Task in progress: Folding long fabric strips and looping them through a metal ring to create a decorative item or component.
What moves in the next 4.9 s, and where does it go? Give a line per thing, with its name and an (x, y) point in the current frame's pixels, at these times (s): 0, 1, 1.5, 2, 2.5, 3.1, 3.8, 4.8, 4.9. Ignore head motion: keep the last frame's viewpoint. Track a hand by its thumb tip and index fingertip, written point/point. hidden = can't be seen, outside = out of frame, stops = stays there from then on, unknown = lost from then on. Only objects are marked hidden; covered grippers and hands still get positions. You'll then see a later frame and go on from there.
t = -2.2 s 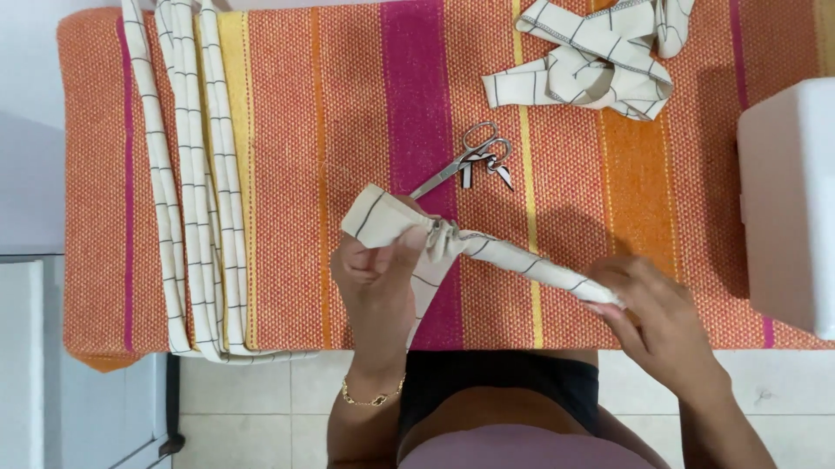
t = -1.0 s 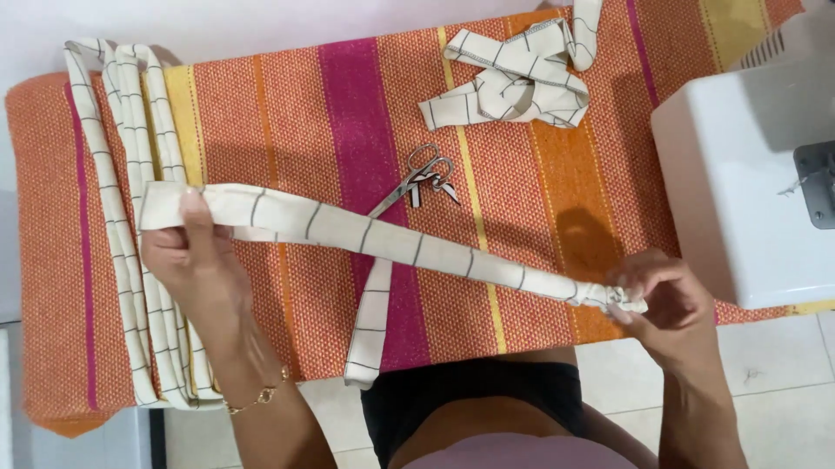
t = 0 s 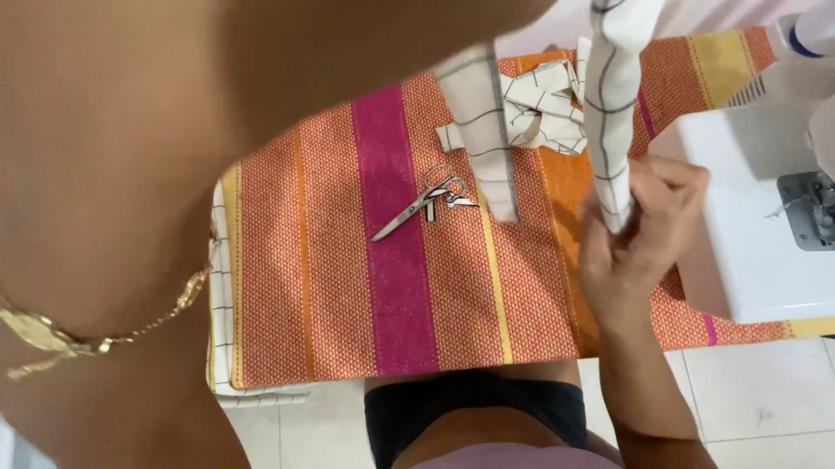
white checked fabric strip: (613, 91) (460, 283) (472, 289) (475, 288) (471, 287) (459, 300) stops
left hand: (568, 167)/(540, 197) (475, 312)/(478, 301) (477, 313)/(470, 314) (473, 303)/(467, 307) (453, 296)/(467, 292) (468, 317)/(468, 307) (469, 309)/(467, 294) (467, 320)/(466, 314) (464, 321)/(464, 310)
right hand: (606, 198)/(592, 206) (474, 316)/(473, 299) (482, 321)/(480, 301) (478, 324)/(478, 310) (477, 321)/(471, 312) (473, 329)/(468, 312) (479, 331)/(481, 313) (474, 333)/(470, 312) (476, 330)/(473, 314)

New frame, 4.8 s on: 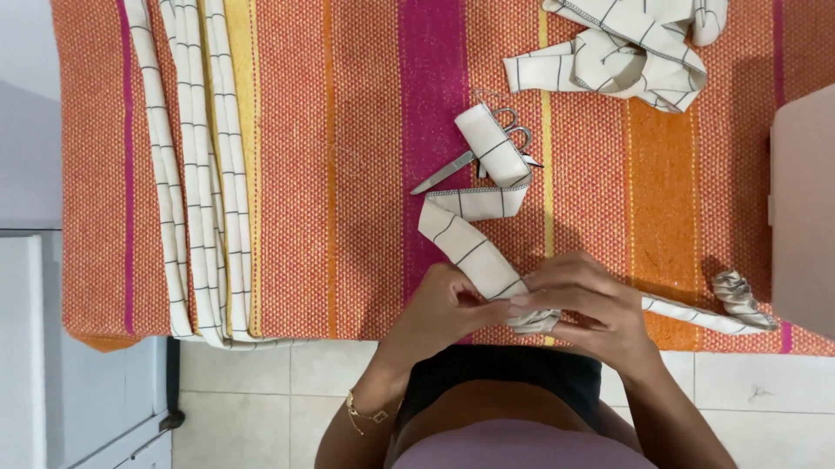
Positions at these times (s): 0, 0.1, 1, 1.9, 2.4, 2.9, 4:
white checked fabric strip: (511, 292) (513, 291) (464, 239) (533, 261) (549, 266) (544, 272) (542, 278)
left hand: (522, 312)/(519, 302) (519, 313)/(517, 297) (444, 233)/(449, 214) (549, 278)/(547, 270) (545, 310)/(546, 296) (550, 300)/(534, 299) (550, 294)/(529, 297)
right hand: (527, 325)/(525, 302) (530, 323)/(529, 305) (559, 290)/(558, 287) (546, 304)/(555, 274) (550, 302)/(550, 290) (550, 308)/(552, 291) (545, 312)/(548, 300)

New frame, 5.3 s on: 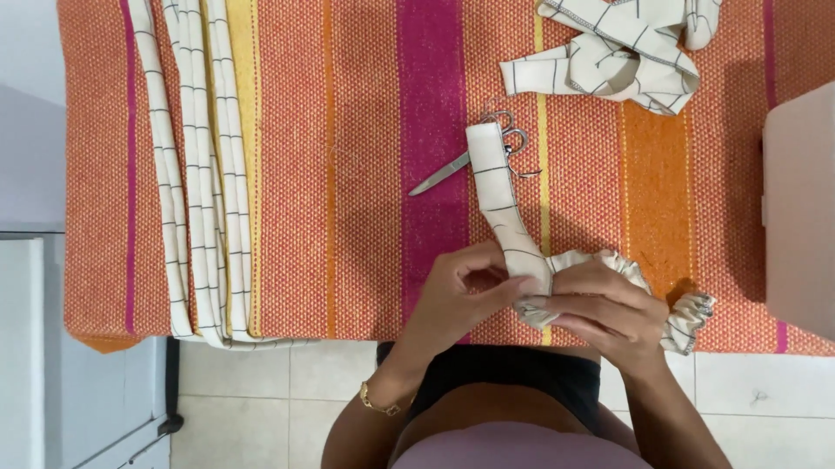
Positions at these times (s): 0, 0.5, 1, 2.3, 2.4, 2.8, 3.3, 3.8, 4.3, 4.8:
white checked fabric strip: (532, 280) (536, 284) (537, 283) (513, 265) (517, 266) (513, 266) (523, 267) (515, 271) (515, 269) (517, 283)
left hand: (536, 291)/(528, 287) (542, 303)/(539, 308) (541, 301)/(524, 301) (528, 289)/(511, 293) (533, 300)/(513, 301) (522, 287)/(516, 285) (519, 300)/(511, 304) (532, 293)/(521, 283) (511, 289)/(509, 281) (509, 277)/(488, 274)
right hand: (547, 317)/(548, 305) (544, 319)/(543, 291) (540, 319)/(546, 295) (522, 292)/(520, 279) (524, 293)/(521, 283) (516, 301)/(515, 294) (524, 297)/(521, 284) (526, 313)/(532, 287) (518, 311)/(516, 299) (513, 301)/(505, 290)

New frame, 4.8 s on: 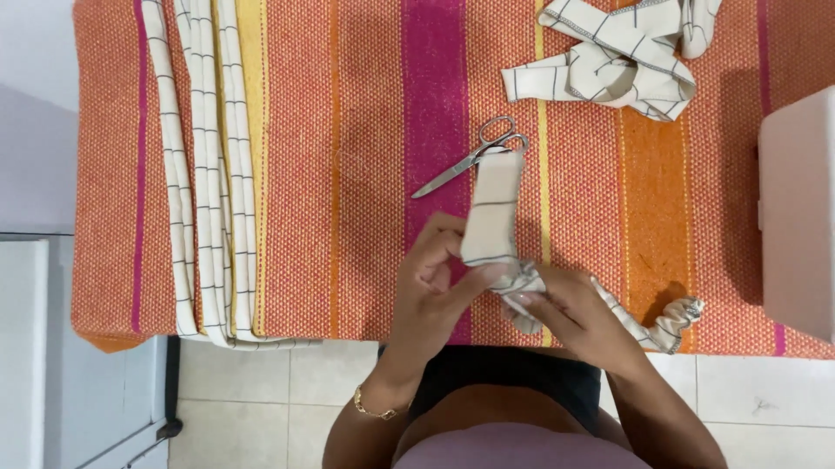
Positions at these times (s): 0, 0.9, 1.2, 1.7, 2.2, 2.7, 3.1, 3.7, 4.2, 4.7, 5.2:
white checked fabric strip: (517, 279) (525, 248) (513, 253) (529, 250) (528, 262) (523, 299) (507, 276) (511, 273) (516, 297) (517, 308) (512, 303)
left hand: (508, 271)/(488, 269) (521, 264)/(510, 254) (487, 238)/(479, 234) (533, 290)/(517, 294) (514, 253)/(524, 246) (519, 281)/(504, 257) (519, 311)/(520, 285) (525, 290)/(516, 274) (511, 305)/(507, 278) (517, 308)/(513, 300) (515, 289)/(509, 269)
right hand: (513, 298)/(505, 287) (517, 285)/(526, 252) (523, 289)/(532, 249) (526, 282)/(524, 270) (536, 281)/(529, 272) (532, 283)/(526, 265) (534, 306)/(524, 289) (529, 299)/(528, 297) (533, 306)/(528, 294) (534, 310)/(530, 294) (523, 300)/(523, 286)

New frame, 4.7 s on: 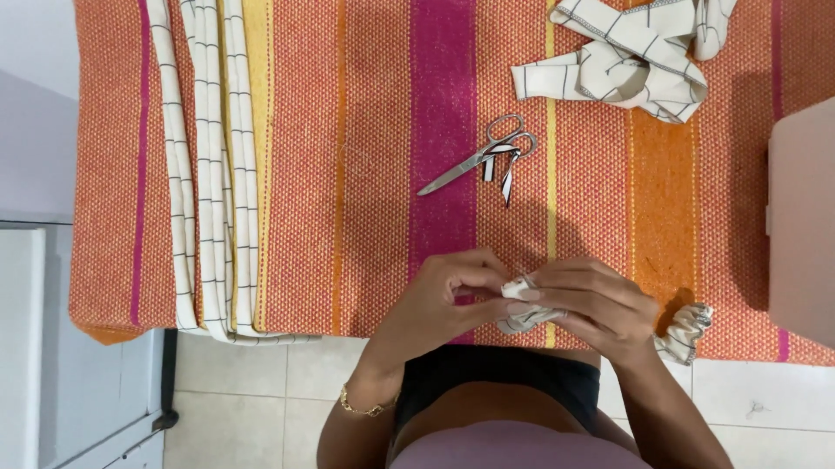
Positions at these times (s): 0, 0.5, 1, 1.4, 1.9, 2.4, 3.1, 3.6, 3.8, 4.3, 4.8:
white checked fabric strip: (524, 310) (520, 305) (497, 264) (513, 267) (460, 247) (430, 217) (471, 207) (466, 242) (450, 244) (466, 252) (490, 194)
left hand: (526, 311)/(521, 302) (524, 292)/(518, 271) (414, 243)/(414, 238) (383, 245)/(378, 239) (232, 198)/(233, 196) (199, 136)/(198, 140) (272, 160)/(272, 163) (187, 177)/(189, 174) (171, 162)/(170, 157) (138, 89)/(144, 83) (143, 13)/(155, 6)
right hand: (541, 312)/(537, 296) (530, 302)/(530, 288) (557, 287)/(547, 283) (596, 298)/(587, 290) (589, 316)/(571, 301) (638, 321)/(651, 312) (508, 286)/(539, 238) (528, 283)/(525, 269) (593, 308)/(589, 308) (770, 436)/(749, 417) (818, 420)/(798, 410)

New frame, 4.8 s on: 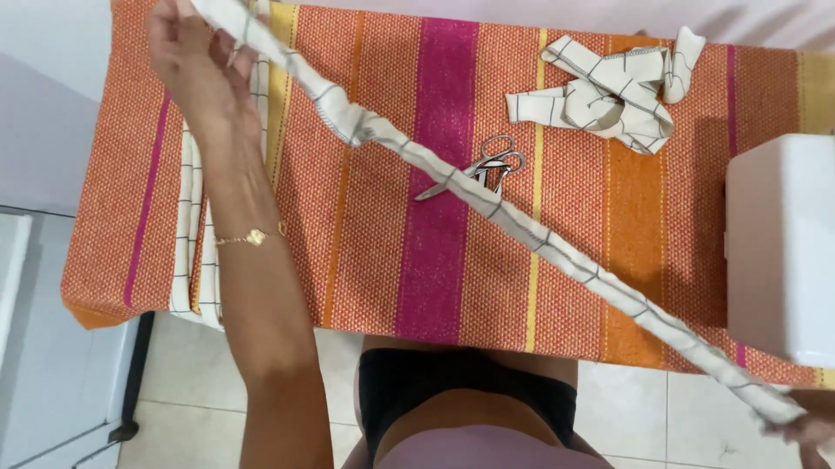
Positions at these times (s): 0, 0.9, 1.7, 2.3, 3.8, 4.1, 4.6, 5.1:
white checked fabric strip: (483, 199) (489, 240) (480, 253) (481, 191) (454, 231) stops
left hand: (196, 12)/(206, 7) (253, 100)/(255, 94) (257, 105)/(294, 137) (299, 3)/(330, 31) (565, 289)/(545, 298) (556, 292)/(543, 299) (540, 287)/(524, 297) (556, 299)/(535, 302)
right hand: (776, 434)/(759, 426) (558, 291)/(557, 290) (549, 308)/(564, 309) (628, 345)/(636, 340) (623, 313)/(620, 294) (610, 310)/(613, 295) (642, 305)/(638, 297) (642, 299)/(650, 293)

